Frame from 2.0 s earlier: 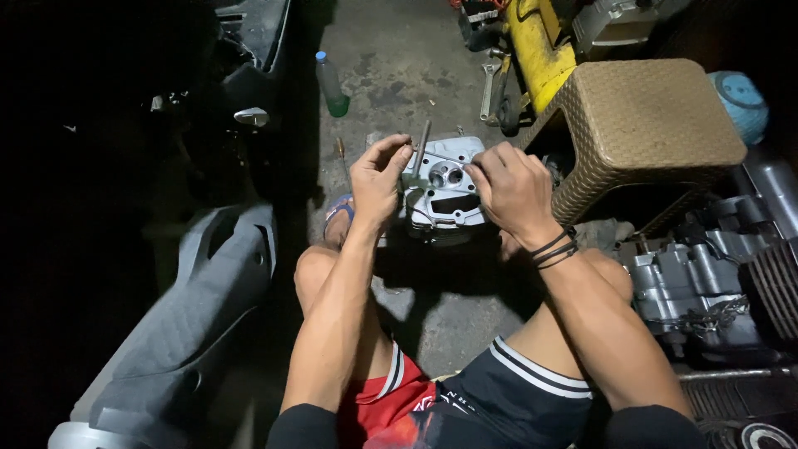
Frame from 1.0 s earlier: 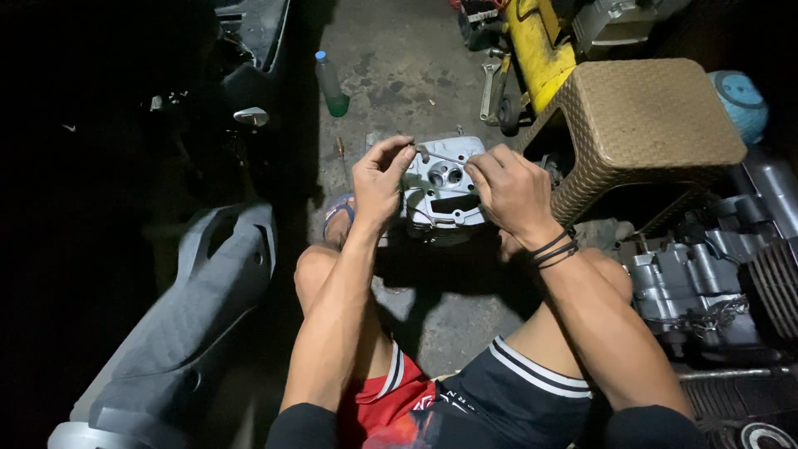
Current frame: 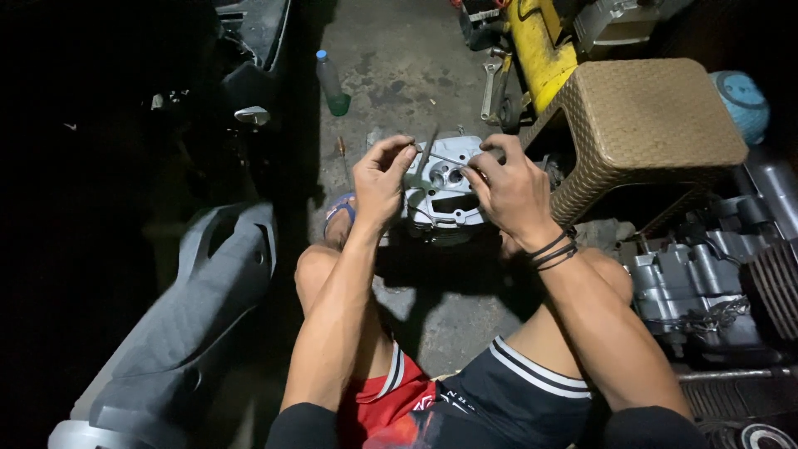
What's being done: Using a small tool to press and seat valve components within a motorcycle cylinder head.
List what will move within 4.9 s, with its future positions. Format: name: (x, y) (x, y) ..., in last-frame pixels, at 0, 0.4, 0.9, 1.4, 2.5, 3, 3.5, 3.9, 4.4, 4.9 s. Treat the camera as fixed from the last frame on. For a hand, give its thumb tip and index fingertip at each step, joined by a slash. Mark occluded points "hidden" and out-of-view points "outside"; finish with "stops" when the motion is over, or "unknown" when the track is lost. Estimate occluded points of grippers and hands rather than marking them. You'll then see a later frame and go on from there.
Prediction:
metal T-handle tool with thin cross rod: (428, 153) (429, 153) (429, 154) (435, 163) (443, 162) (445, 163) (445, 161) stops
left hand: (414, 151)/(408, 140) (414, 150)/(408, 140) (415, 150)/(408, 140) (411, 148)/(405, 138) (426, 160)/(421, 147) stops
right hand: (467, 168)/(475, 165) (467, 168)/(476, 169) (469, 166)/(474, 166) (470, 171)/(486, 166) (473, 173)/(483, 167) (476, 174)/(485, 167) (475, 177)/(484, 168) (475, 171)/(488, 161) (474, 165)/(482, 158) (475, 158)/(480, 146)

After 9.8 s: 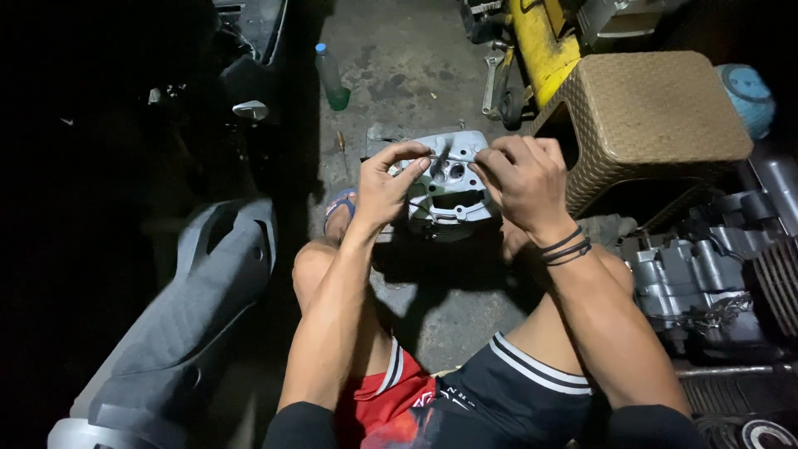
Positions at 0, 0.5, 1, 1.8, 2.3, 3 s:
metal T-handle tool with thin cross rod: (444, 158) (442, 157) (441, 158) (442, 159) (441, 161) (488, 158)
right hand: (473, 158)/(480, 153) (472, 160)/(477, 153) (474, 158)/(479, 151) (471, 165)/(476, 161) (469, 161)/(477, 157) (498, 147)/(493, 146)

